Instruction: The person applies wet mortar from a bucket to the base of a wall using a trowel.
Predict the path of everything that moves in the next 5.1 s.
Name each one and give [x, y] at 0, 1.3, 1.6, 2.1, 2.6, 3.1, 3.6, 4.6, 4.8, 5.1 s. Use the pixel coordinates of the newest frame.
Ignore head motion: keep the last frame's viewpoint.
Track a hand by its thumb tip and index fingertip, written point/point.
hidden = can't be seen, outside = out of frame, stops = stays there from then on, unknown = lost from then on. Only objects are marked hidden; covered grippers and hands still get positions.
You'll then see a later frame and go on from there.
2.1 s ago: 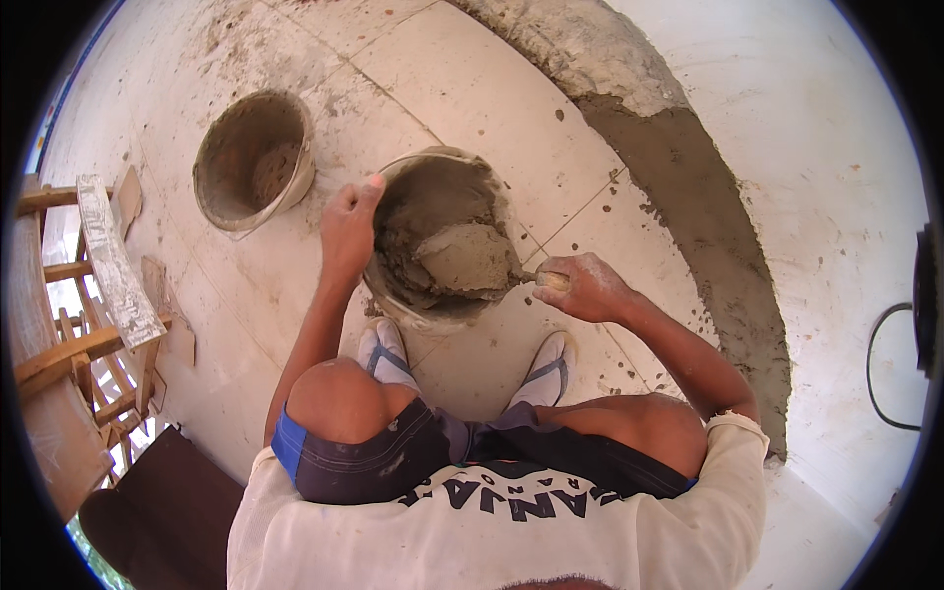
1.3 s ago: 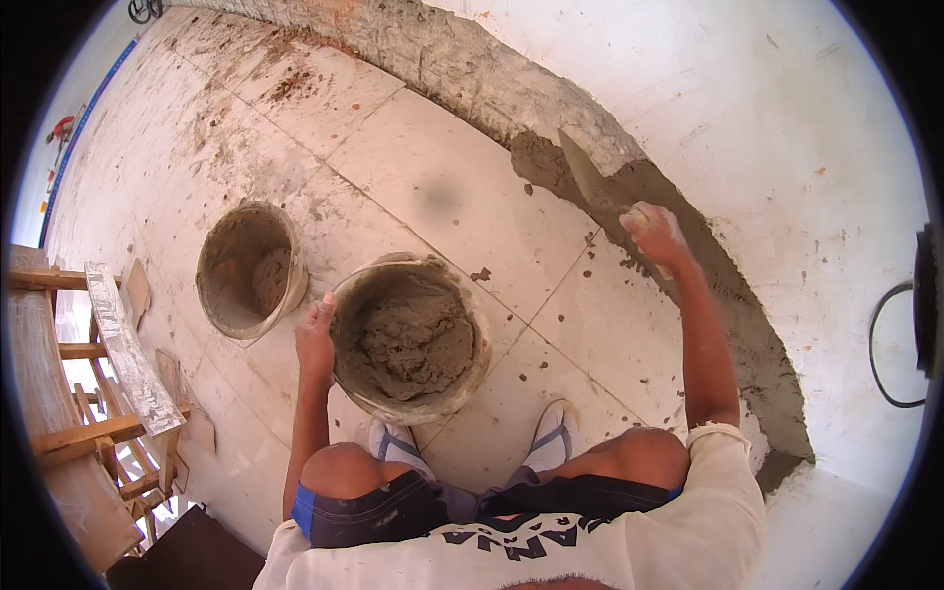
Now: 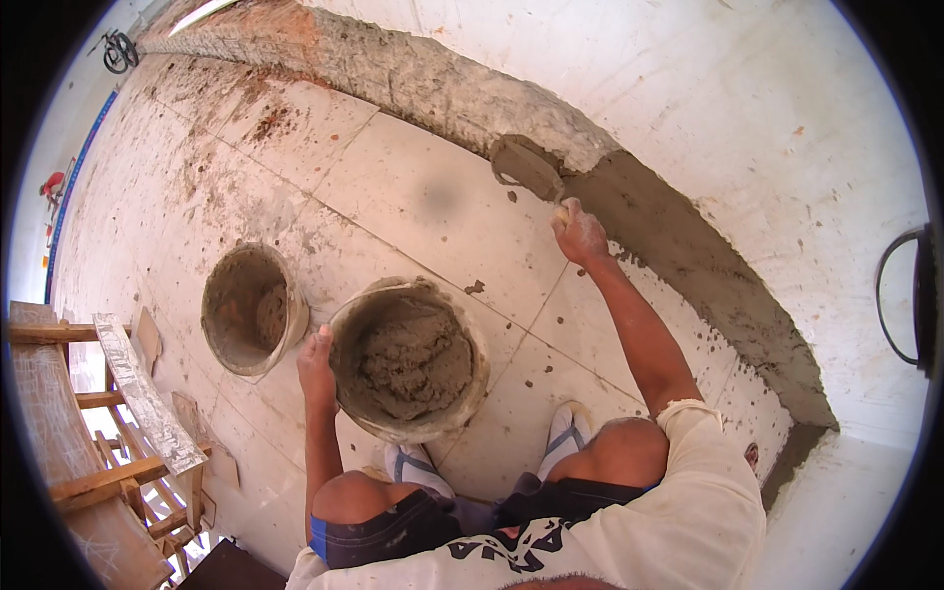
steel trowel with wooden handle: [531, 171] [514, 172] [524, 163] [528, 195] [558, 188] [590, 176] [621, 205] [574, 171] [547, 207] [493, 310]
bucket of wet mortar: [407, 360] [406, 359] [404, 363] [405, 361] [404, 362] [403, 359] [403, 358] [408, 357] [412, 355] [434, 359]
left hand: [323, 327]/[339, 334] [319, 330]/[336, 330] [316, 332]/[332, 333] [317, 331]/[333, 330] [317, 332]/[333, 331] [317, 328]/[332, 328] [318, 327]/[333, 328] [321, 325]/[338, 329] [333, 315]/[346, 333] [380, 307]/[373, 339]
right hand: [555, 221]/[568, 205] [531, 212]/[544, 201] [545, 206]/[557, 199] [548, 247]/[562, 232] [577, 238]/[592, 224] [610, 221]/[619, 222] [626, 260]/[637, 250] [587, 227]/[599, 217] [591, 276]/[595, 254] [552, 338]/[551, 326]

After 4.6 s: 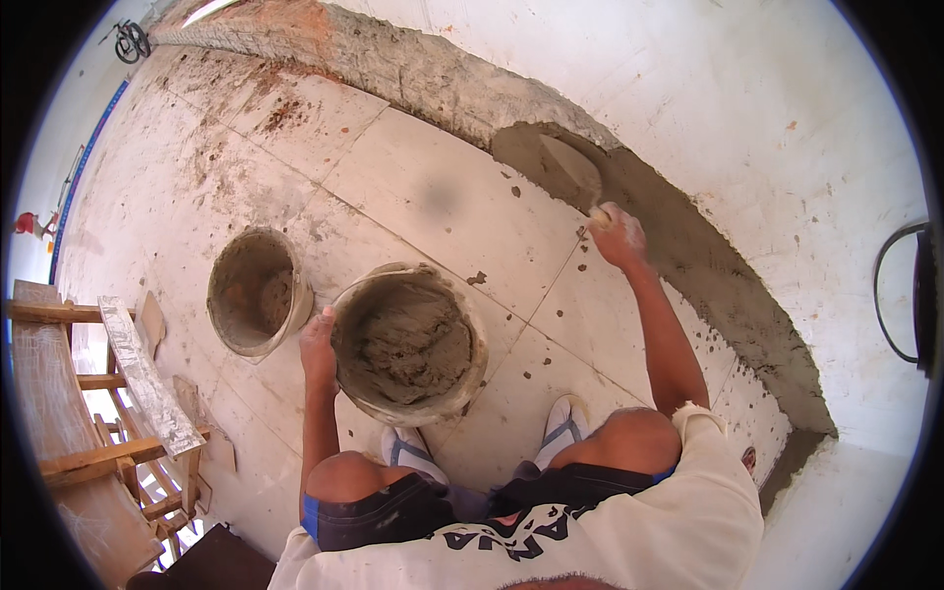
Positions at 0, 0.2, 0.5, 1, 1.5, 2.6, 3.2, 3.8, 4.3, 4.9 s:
steel trowel with wooden handle: [575, 170] [547, 200] [493, 298] [455, 368] [450, 336] [448, 361] [621, 188] [551, 169] [610, 165] [473, 202]
bucket of wet mortar: [409, 344] [413, 341] [434, 344] [428, 347] [425, 344] [415, 340] stops
left hand: [325, 308]/[341, 314] [337, 299]/[349, 317] [384, 291]/[375, 323] [379, 298]/[370, 327] [377, 290]/[373, 321] [337, 302]/[341, 331] [334, 305]/[343, 327] [332, 305]/[345, 323] [334, 305]/[348, 318] [332, 306]/[343, 327]
right hand: [587, 223]/[599, 215] [589, 268]/[593, 248] [549, 327]/[549, 316] [502, 391]/[497, 372] [522, 360]/[520, 341] [525, 384]/[526, 352] [658, 236]/[665, 232] [587, 203]/[595, 198] [642, 213]/[654, 207] [565, 206]/[572, 206]

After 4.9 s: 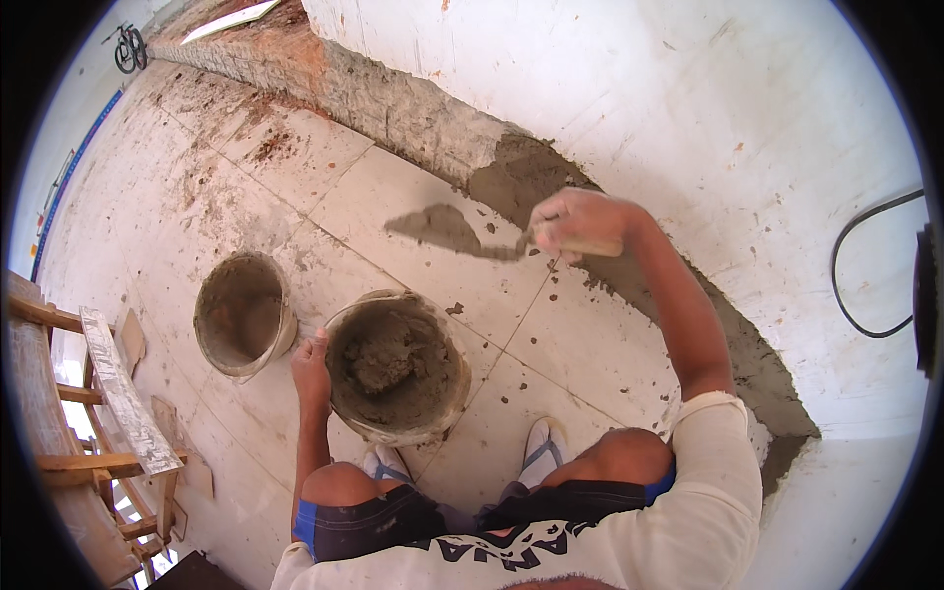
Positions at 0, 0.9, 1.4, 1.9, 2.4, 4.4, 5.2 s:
steel trowel with wooden handle: [454, 232] [504, 155] [558, 171] [567, 203] [621, 213] [639, 206] [578, 191]
bucket of wet mortar: [395, 367] [389, 369] [384, 374] stops
left hand: [318, 329]/[328, 351] [312, 335]/[326, 346] [303, 345]/[317, 348] stops
right hand: [537, 234]/[543, 236] [510, 207]/[528, 197] [561, 221]/[579, 214] [581, 247]/[596, 237] [622, 260]/[636, 252] [629, 258]/[643, 256] [582, 232]/[598, 227]

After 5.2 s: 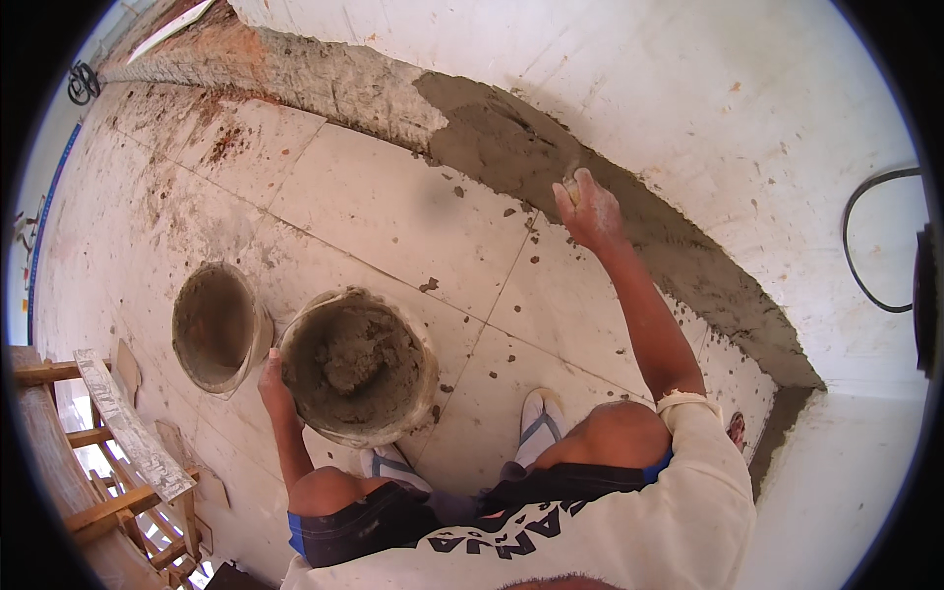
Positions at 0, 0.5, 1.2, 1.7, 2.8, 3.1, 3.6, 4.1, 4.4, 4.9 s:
steel trowel with wooden handle: [549, 143] [572, 180] [556, 185] [565, 158] [513, 197] [468, 237] [464, 222] [516, 189] [519, 216] [552, 199]
right hand: [558, 189]/[576, 181] [573, 234]/[593, 229] [563, 241]/[582, 231] [580, 197]/[598, 187] [532, 238]/[546, 225] [508, 264]/[518, 249] [494, 260]/[504, 247] [539, 231]/[549, 221] [549, 257]/[558, 241] [568, 246]/[577, 233]

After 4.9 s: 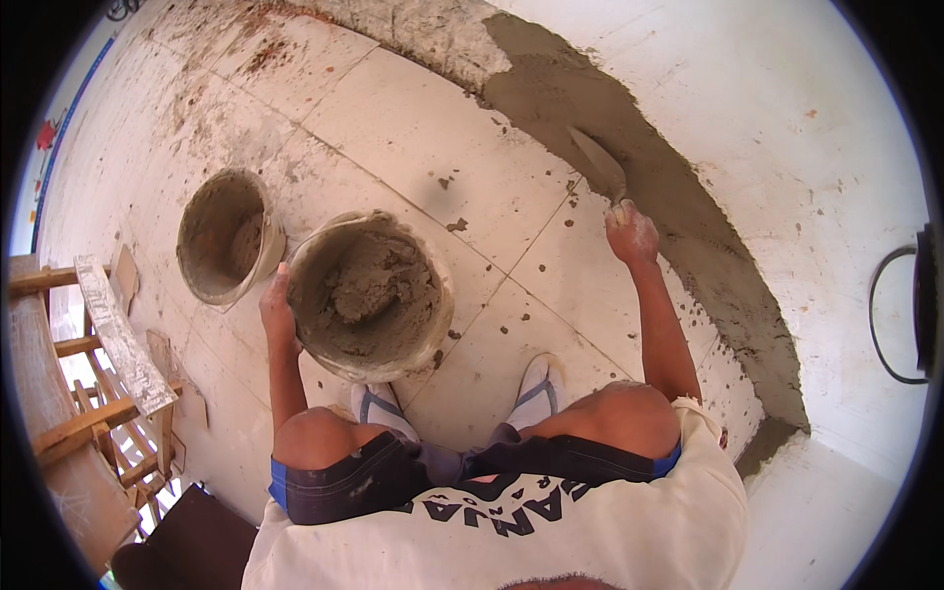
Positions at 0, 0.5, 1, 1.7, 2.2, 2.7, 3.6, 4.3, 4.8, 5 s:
steel trowel with wooden handle: [602, 167] [483, 166] [481, 230] [446, 256] [421, 277] [340, 238] [369, 246] [384, 229] [345, 231] [346, 223]
bucket of wet mortar: [370, 296] [374, 297] [373, 295] [445, 294] [385, 295] [278, 211] [277, 208] [268, 204] [264, 203] [265, 188]
left hand: [281, 266]/[301, 265] [291, 260]/[308, 261] [292, 256]/[309, 261] [369, 208]/[349, 245] [347, 213]/[335, 247] [309, 159]/[299, 190] [315, 153]/[305, 182] [306, 154]/[294, 184] [297, 151]/[289, 182] [284, 146]/[278, 181]
right hand: [607, 217]/[619, 206] [512, 207]/[521, 194] [520, 270]/[529, 254] [479, 242]/[485, 231] [486, 294]/[488, 277] [376, 258]/[391, 251] [379, 262]/[395, 266] [433, 241]/[448, 229] [385, 252]/[401, 238] [394, 250]/[408, 232]

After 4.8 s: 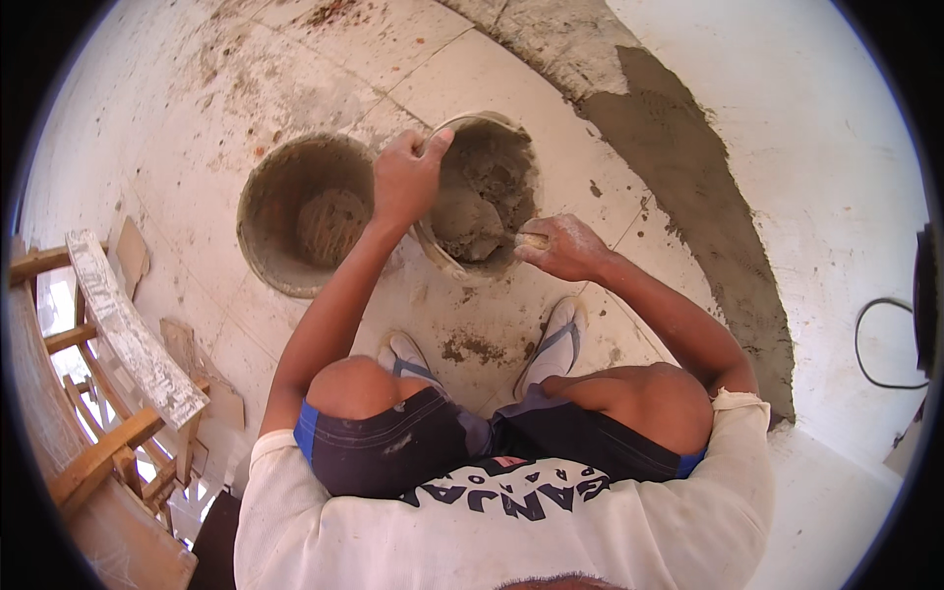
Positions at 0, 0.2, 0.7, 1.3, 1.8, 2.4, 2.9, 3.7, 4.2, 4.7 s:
steel trowel with wooden handle: [472, 224] [480, 217] [502, 181] [617, 102] [619, 90] [677, 92] [646, 97] [635, 78] [631, 70] [663, 110]
bucket of wet mortar: [476, 196] [483, 180] [458, 158] [450, 155] stops
empty mortar-stained bucket: [316, 215] [316, 215] [316, 215] [316, 215] [285, 242] [292, 251] [284, 242] [238, 223] [192, 224] [198, 236]
left hand: [449, 131]/[422, 162] [426, 121]/[401, 157] [377, 117]/[365, 145] [341, 138]/[335, 136] [302, 163]/[292, 162] [296, 170]/[285, 175] [277, 181]/[265, 169] [181, 216]/[180, 223] [156, 272]/[162, 270] [196, 341]/[217, 341]
right hand: [526, 254]/[530, 238] [541, 254]/[544, 235] [598, 215]/[599, 209] [640, 155]/[648, 153] [627, 134]/[643, 132] [681, 139]/[695, 142] [650, 149]/[662, 150] [636, 135]/[648, 135] [632, 117]/[648, 120] [647, 164]/[661, 161]

